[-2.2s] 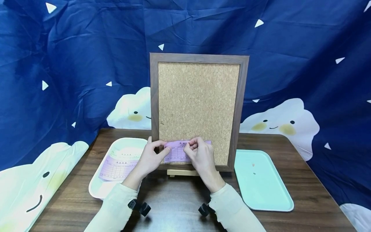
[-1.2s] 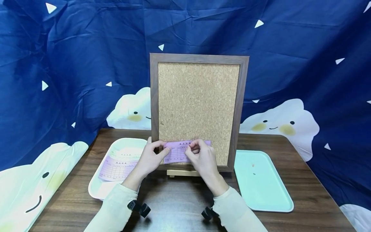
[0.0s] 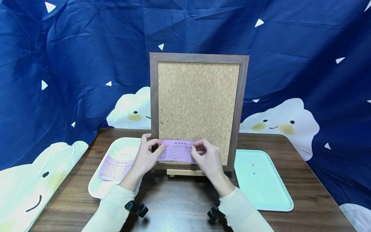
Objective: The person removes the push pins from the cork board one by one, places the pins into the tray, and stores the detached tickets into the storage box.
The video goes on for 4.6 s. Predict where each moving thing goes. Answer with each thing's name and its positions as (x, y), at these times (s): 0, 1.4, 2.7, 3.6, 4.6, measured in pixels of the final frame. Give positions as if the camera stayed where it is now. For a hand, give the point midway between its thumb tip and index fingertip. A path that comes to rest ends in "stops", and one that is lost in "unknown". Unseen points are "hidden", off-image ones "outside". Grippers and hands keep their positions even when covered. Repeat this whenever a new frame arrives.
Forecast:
pink paper ticket: (181, 151) (169, 150) (159, 149) (148, 150) (131, 154)
small push pin: (192, 146) (200, 144) (217, 148) (230, 151) (245, 156)
left hand: (170, 145) (157, 143) (146, 142) (134, 143) (115, 146)
right hand: (197, 147) (205, 144) (222, 148) (235, 153) (250, 157)

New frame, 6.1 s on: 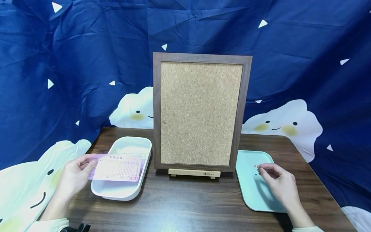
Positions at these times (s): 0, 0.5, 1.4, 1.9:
pink paper ticket: (115, 168) (117, 171) (119, 174) (119, 178)
small push pin: (258, 167) (257, 170) (258, 179) (259, 182)
left hand: (101, 159) (105, 161) (108, 162) (109, 162)
right hand: (264, 167) (262, 171) (263, 179) (265, 182)

